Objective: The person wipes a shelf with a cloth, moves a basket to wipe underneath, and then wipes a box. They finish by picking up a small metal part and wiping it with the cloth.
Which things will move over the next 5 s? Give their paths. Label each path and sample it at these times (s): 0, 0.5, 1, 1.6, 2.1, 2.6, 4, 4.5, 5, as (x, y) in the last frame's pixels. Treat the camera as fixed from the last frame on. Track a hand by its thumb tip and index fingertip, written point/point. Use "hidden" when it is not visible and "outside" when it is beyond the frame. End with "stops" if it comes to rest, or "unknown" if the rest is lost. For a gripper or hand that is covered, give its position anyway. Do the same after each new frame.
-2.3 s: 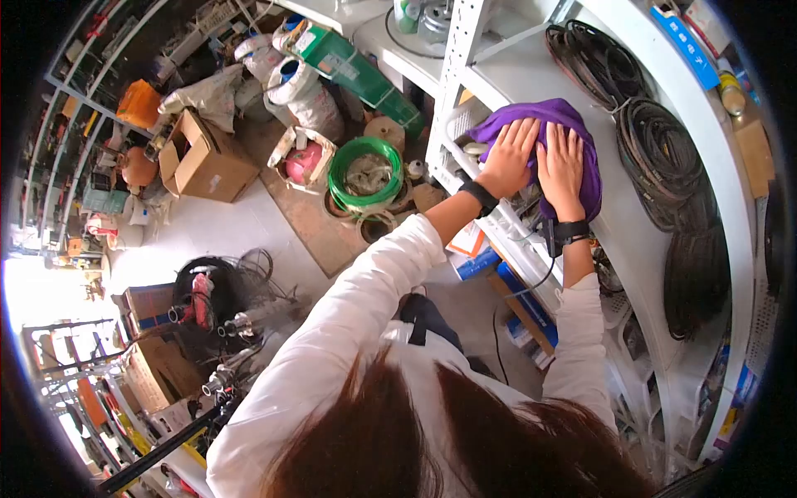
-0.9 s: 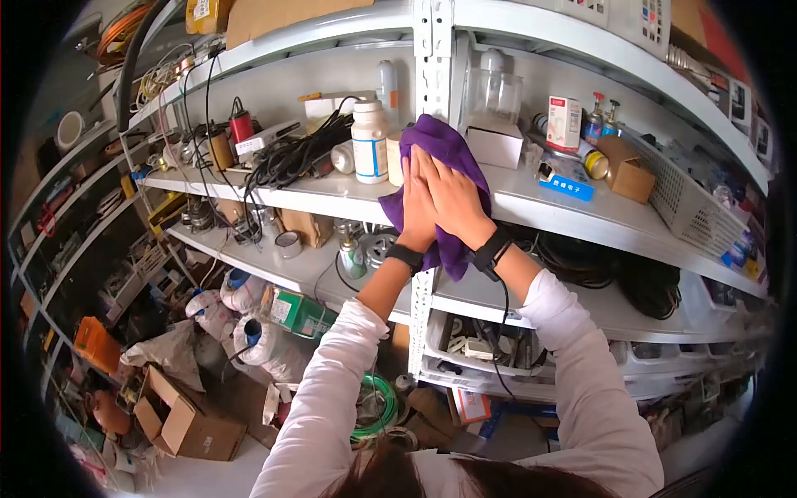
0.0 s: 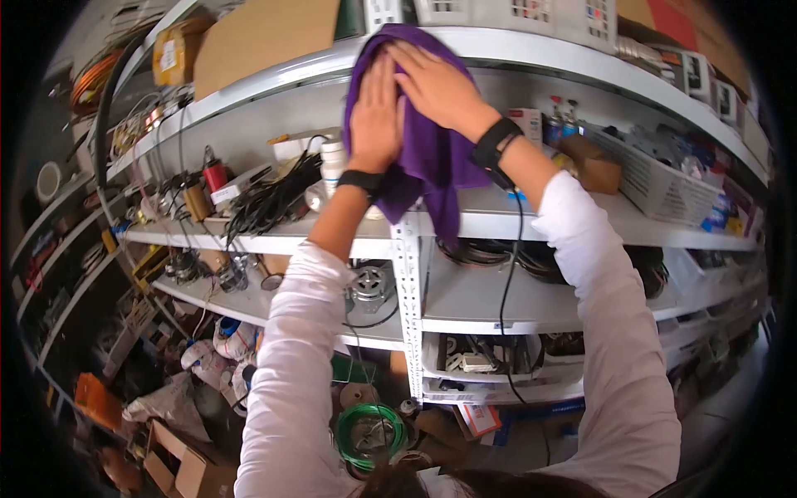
purple cloth: (411, 124) (460, 120) (603, 137) (673, 154) (693, 155) (704, 167) (666, 256) (674, 274) (686, 257)
left hand: (402, 100)/(389, 60) (427, 102)/(414, 62) (583, 118)/(565, 69) (662, 147)/(656, 104) (695, 154)/(692, 115) (707, 163)/(702, 124) (662, 265)/(658, 235) (670, 270)/(678, 236) (681, 274)/(686, 240)
right hand: (400, 78)/(392, 48) (477, 82)/(453, 55) (621, 111)/(608, 85) (688, 139)/(684, 121) (706, 142)/(703, 128) (716, 153)/(714, 140) (679, 256)/(679, 246) (693, 255)/(692, 244) (692, 255)/(692, 245)

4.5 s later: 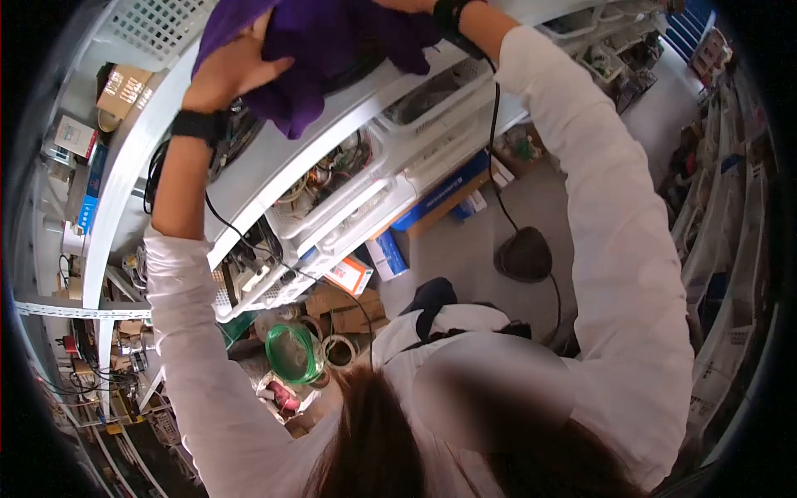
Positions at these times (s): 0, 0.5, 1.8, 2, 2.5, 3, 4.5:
purple cloth: (318, 47) (331, 3) outside outside outside outside (499, 14)
left hand: (286, 58)/(268, 0) (333, 35)/outside outside outside outside outside (488, 34)/(477, 30)
right hand: outside outside outside outside outside outside (532, 14)/(518, 8)

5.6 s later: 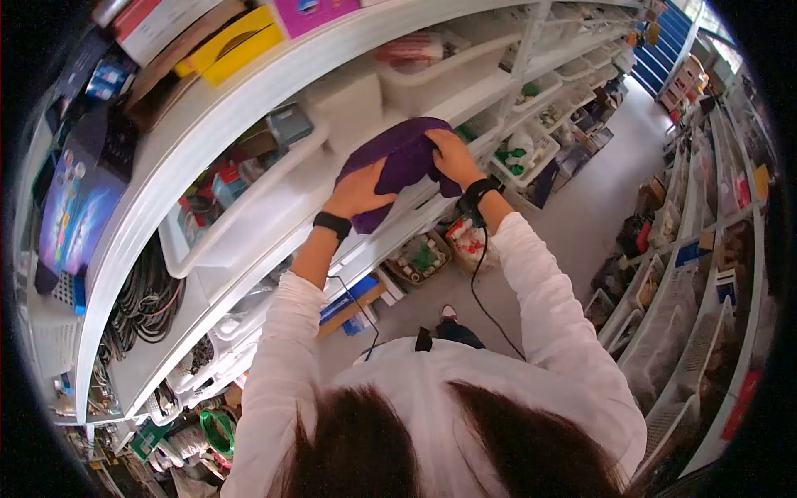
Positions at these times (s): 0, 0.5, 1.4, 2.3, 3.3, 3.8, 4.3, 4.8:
purple cloth: (398, 162) (467, 124) (485, 97) (546, 79) (543, 79) (549, 70) (567, 65) (573, 58)
left hand: (397, 198)/(384, 153) (464, 153)/(456, 111) (502, 116)/(485, 92) (551, 88)/(539, 67) (547, 92)/(539, 73) (557, 80)/(547, 66) (568, 72)/(559, 61) (576, 70)/(567, 56)
right hand: (438, 148)/(427, 130) (492, 110)/(480, 96) (507, 99)/(504, 81) (555, 80)/(548, 66) (554, 82)/(548, 70) (560, 76)/(553, 63) (577, 65)/(571, 54) (581, 63)/(576, 52)

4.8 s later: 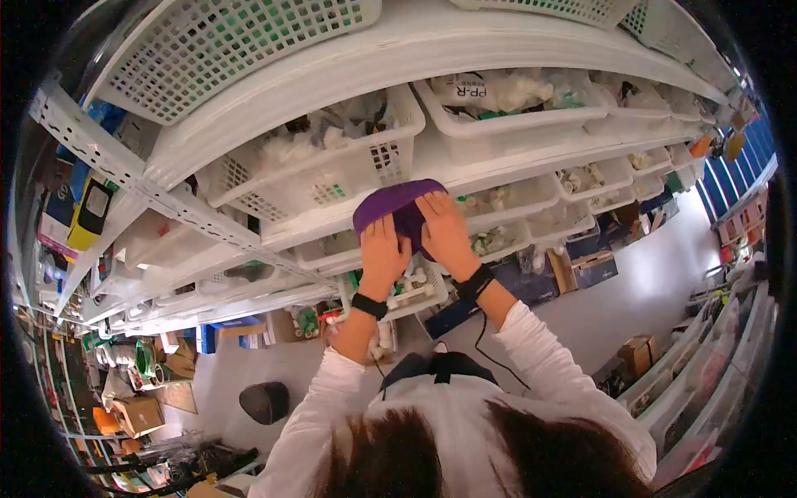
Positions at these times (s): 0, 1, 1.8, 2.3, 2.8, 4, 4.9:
purple cloth: (405, 212) (419, 206) (407, 217) (424, 209) stops
left hand: (403, 237)/(389, 208) (407, 228)/(409, 189) (392, 236)/(379, 204) (404, 233)/(395, 195) (401, 242)/(395, 205) (420, 220)/(418, 183) (407, 228)/(403, 203)
right hand: (429, 222)/(421, 200) (430, 178)/(434, 167) (422, 180)/(427, 164) (412, 166)/(412, 150) (420, 178)/(419, 160) (408, 149)/(403, 131) (429, 193)/(432, 176)

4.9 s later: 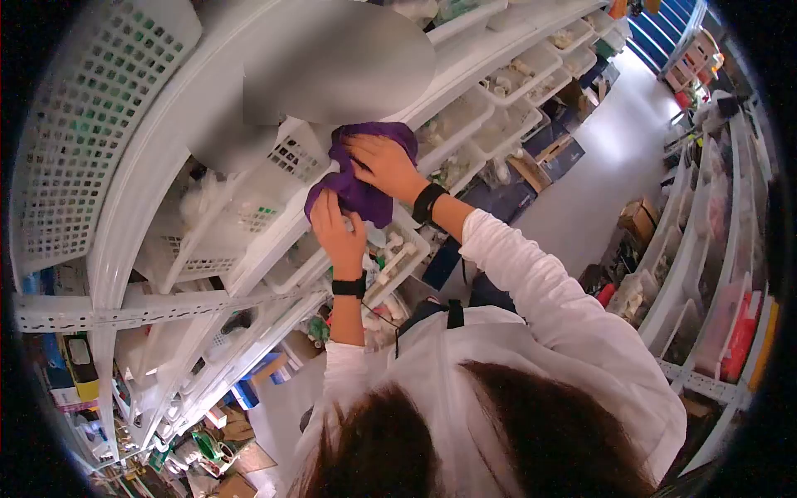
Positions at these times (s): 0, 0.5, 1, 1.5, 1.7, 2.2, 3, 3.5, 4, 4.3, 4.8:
purple cloth: (360, 181) (431, 125) (505, 68) (499, 65) (500, 66) (500, 68) (501, 72) (504, 63) (534, 50) (563, 33) (566, 22)
left hand: (350, 211)/(332, 190) (422, 147)/(401, 125) (498, 82)/(485, 58) (499, 77)/(489, 49) (498, 78)/(488, 48) (503, 81)/(492, 48) (498, 88)/(492, 55) (492, 91)/(487, 65) (527, 72)/(515, 46) (558, 50)/(547, 24) (567, 33)/(559, 13)
right hand: (354, 166)/(349, 149) (439, 107)/(437, 96) (502, 53)/(494, 39) (472, 45)/(461, 35) (468, 43)/(458, 32) (467, 41)/(458, 34) (474, 43)/(466, 34) (504, 57)/(499, 44) (540, 44)/(536, 32) (566, 26)/(564, 17) (559, 13)/(551, 5)

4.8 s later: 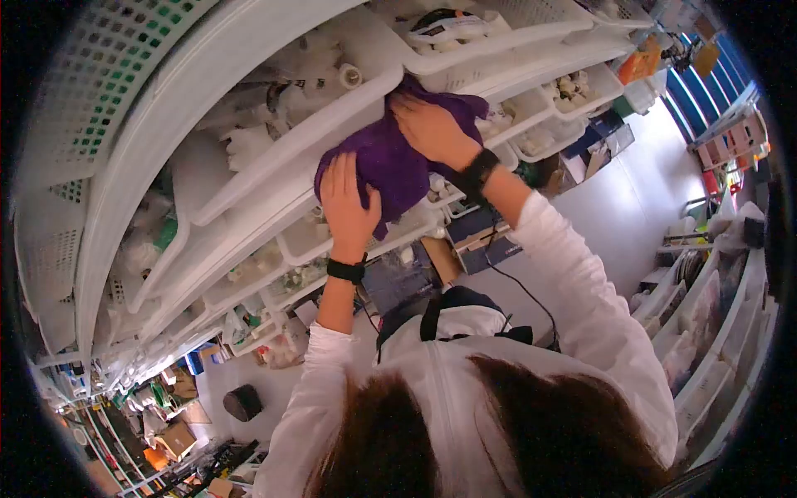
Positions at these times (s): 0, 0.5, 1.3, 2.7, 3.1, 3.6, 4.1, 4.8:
purple cloth: (396, 149) (396, 153) (404, 158) (416, 162) (422, 159) (485, 116) (562, 80) (562, 82)
left hand: (369, 188)/(353, 153) (377, 187)/(359, 150) (381, 197)/(365, 158) (377, 188)/(376, 161) (374, 195)/(376, 170) (454, 150)/(454, 115) (542, 101)/(535, 72) (563, 90)/(559, 65)
right hand: (402, 122)/(394, 105) (382, 105)/(374, 90) (400, 122)/(396, 101) (437, 138)/(434, 120) (468, 127)/(467, 116) (529, 92)/(529, 82) (578, 68)/(574, 57) (536, 36)/(529, 25)

